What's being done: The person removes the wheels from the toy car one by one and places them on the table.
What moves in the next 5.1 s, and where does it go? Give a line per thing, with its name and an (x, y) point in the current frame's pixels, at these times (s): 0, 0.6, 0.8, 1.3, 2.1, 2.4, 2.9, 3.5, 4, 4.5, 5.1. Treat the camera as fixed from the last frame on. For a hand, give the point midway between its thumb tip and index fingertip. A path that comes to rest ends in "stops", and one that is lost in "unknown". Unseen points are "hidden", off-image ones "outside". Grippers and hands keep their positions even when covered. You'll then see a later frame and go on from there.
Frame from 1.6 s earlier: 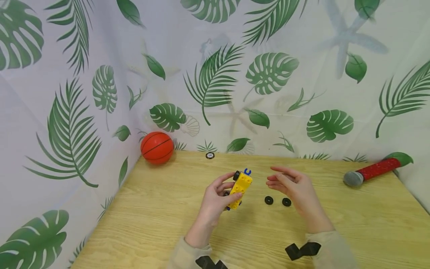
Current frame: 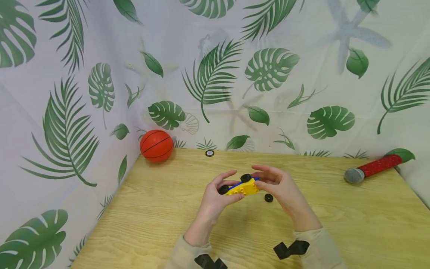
black toy wheel: (246, 178) (249, 181) (251, 182) (252, 184) (253, 186) (253, 186) (253, 189) (254, 194) (255, 197) stops
black toy wheel: (224, 189) (224, 184) (225, 183) (226, 181) (230, 174) (231, 173) (235, 175) (238, 176) (242, 178) stops
right hand: (257, 170) (257, 174) (256, 175) (255, 178) (252, 182) (253, 180) (253, 182) (254, 187) stops

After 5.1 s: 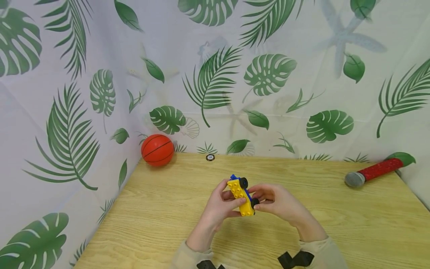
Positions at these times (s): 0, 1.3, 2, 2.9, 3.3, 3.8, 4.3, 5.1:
black toy wheel: (255, 203) (259, 204) (260, 206) (260, 207) (261, 207) (260, 207) (264, 204) (288, 194)
right hand: (254, 193) (258, 195) (259, 196) (258, 198) (260, 199) (259, 199) (262, 195) (285, 186)

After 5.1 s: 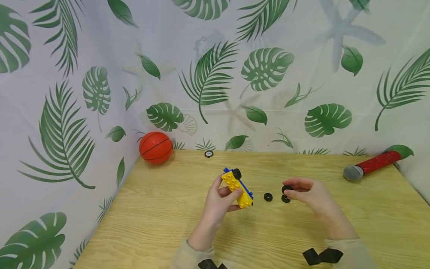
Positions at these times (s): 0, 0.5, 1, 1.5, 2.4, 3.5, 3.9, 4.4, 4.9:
black toy wheel: (287, 190) (303, 191) (309, 192) (309, 197) stops
left hand: (242, 176) (234, 176) (233, 175) (234, 176) (235, 176) (233, 175) (235, 175) (238, 176) (241, 178)
right hand: (284, 182) (299, 183) (305, 185) (305, 191) (305, 192) (301, 172) (294, 167) (286, 167) (272, 169)

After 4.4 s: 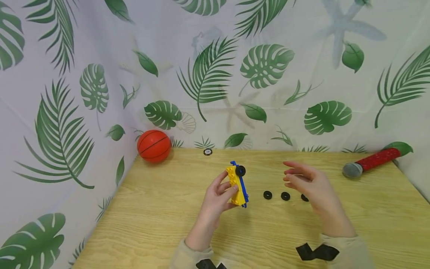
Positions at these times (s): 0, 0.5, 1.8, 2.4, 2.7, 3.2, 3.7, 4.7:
yellow and blue toy car body: (237, 185) (240, 187) (248, 193) (249, 194) (248, 194) (248, 195) (248, 198) (248, 201)
black toy wheel: (241, 170) (244, 173) (257, 181) (259, 182) (258, 183) (259, 184) (259, 186) (258, 190)
left hand: (237, 174) (240, 177) (250, 181) (251, 182) (251, 183) (251, 184) (252, 186) (254, 188)
right hand: (285, 166) (272, 168) (259, 169) (257, 170) (257, 172) (258, 173) (258, 176) (257, 179)

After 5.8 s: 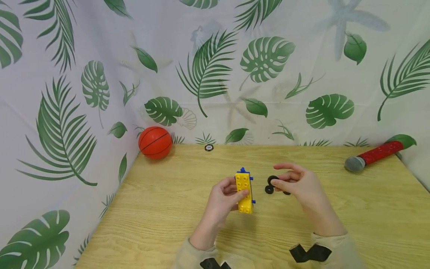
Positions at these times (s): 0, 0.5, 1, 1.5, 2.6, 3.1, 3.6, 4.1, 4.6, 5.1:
black toy wheel: (273, 181) (300, 179) (316, 181) (325, 185) (327, 189) stops
right hand: (275, 170) (301, 167) (315, 170) (321, 175) (325, 181) (325, 182) (324, 181) (328, 179) (317, 166) (301, 166)

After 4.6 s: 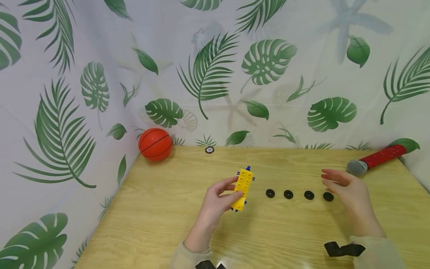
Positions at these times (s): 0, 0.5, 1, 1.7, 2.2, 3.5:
yellow and blue toy car body: (242, 189) (242, 190) (244, 191) (248, 196) (253, 206) (253, 227)
left hand: (246, 180) (246, 182) (247, 183) (248, 183) (247, 199) (247, 218)
right hand: (318, 170) (303, 170) (279, 177) (263, 189) (266, 198) (267, 218)

